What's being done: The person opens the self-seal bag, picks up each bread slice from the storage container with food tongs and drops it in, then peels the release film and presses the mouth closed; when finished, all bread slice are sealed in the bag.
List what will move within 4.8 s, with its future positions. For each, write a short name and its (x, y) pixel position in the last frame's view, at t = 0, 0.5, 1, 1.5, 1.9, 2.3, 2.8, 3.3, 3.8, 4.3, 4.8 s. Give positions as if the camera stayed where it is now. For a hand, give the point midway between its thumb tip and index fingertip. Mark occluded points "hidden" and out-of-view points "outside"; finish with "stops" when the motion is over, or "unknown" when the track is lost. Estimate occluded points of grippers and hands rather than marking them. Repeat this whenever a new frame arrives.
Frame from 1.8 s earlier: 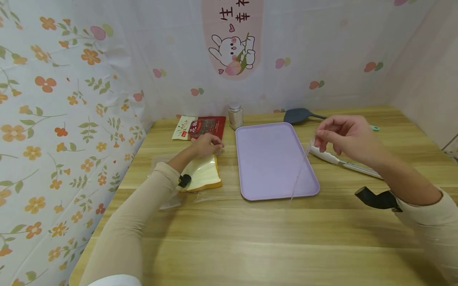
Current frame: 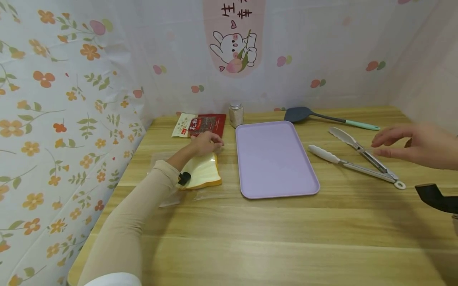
clear self-seal bag with bread slices: (199, 172) (199, 172) (199, 172) (198, 171) (198, 172) (198, 171) (198, 171) (199, 173) (216, 168) (231, 161) (227, 163)
left hand: (224, 145) (225, 145) (222, 147) (219, 151) (219, 151) (219, 149) (218, 149) (213, 143) (208, 132) (213, 125) (212, 127)
right hand: (378, 152) (398, 127) (331, 147) (272, 173) (238, 192) (228, 193) (221, 198) (227, 189) (254, 164) (275, 142) (269, 148)

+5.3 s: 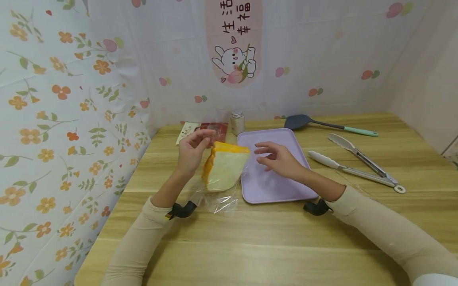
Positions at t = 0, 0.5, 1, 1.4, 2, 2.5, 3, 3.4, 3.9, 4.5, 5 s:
clear self-seal bag with bread slices: (225, 168) (227, 168) (240, 133) (253, 142) (256, 142) (263, 144) (264, 146) (263, 150) (264, 151) (268, 150) (266, 147)
left hand: (214, 135) (212, 134) (204, 105) (213, 109) (212, 110) (217, 117) (216, 120) (214, 121) stops
right hand: (258, 153) (260, 152) (279, 99) (290, 97) (297, 95) (301, 100) (304, 102) (304, 106) (307, 108) (318, 105) (319, 104)

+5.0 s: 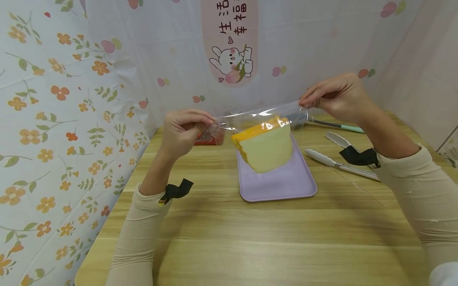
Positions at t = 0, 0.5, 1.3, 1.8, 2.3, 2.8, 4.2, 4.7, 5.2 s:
left hand: (210, 123) (208, 122) (209, 118) (211, 111) (209, 114) (208, 119) stops
right hand: (314, 102) (313, 102) (307, 96) (299, 93) (298, 94) (302, 96) (303, 99) (293, 108) (294, 106)

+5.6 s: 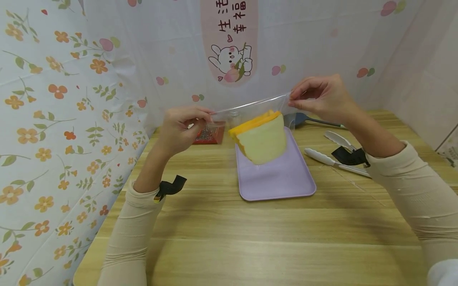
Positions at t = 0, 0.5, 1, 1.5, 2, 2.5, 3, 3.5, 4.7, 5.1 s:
clear self-seal bag with bread slices: (258, 138) (259, 139) (258, 139) (255, 141) (252, 148) (244, 154) (243, 155) (242, 156) (241, 156) (240, 159)
left hand: (209, 119) (210, 122) (216, 120) (212, 108) (221, 100) (231, 102) (230, 103) (236, 104) (223, 106) (231, 111)
right hand: (295, 103) (296, 102) (298, 105) (294, 100) (292, 118) (257, 110) (241, 108) (239, 110) (280, 123) (240, 128)

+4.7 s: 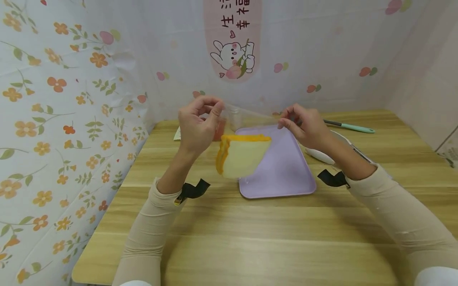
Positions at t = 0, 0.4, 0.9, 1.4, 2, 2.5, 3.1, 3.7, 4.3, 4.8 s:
clear self-seal bag with bread slices: (243, 153) (241, 157) (244, 157) (242, 159) (244, 155) (250, 142) (246, 139) (243, 132) (233, 140) (217, 155)
left hand: (225, 103) (234, 108) (240, 121) (238, 121) (228, 116) (218, 110) (206, 112) (209, 113) (195, 121) (182, 134)
right hand: (282, 121) (242, 126) (241, 129) (264, 138) (286, 131) (304, 111) (290, 99) (278, 103) (265, 112) (246, 130)

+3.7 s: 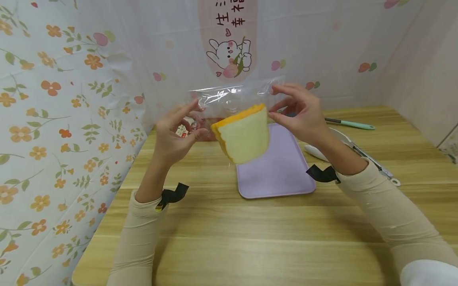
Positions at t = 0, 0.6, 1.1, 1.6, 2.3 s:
clear self-seal bag with bread slices: (240, 133) (229, 141) (214, 156) (207, 165) (208, 169)
left hand: (205, 114) (191, 122) (178, 135) (175, 144) (185, 146)
right hand: (274, 102) (261, 111) (243, 130) (233, 141) (232, 143)

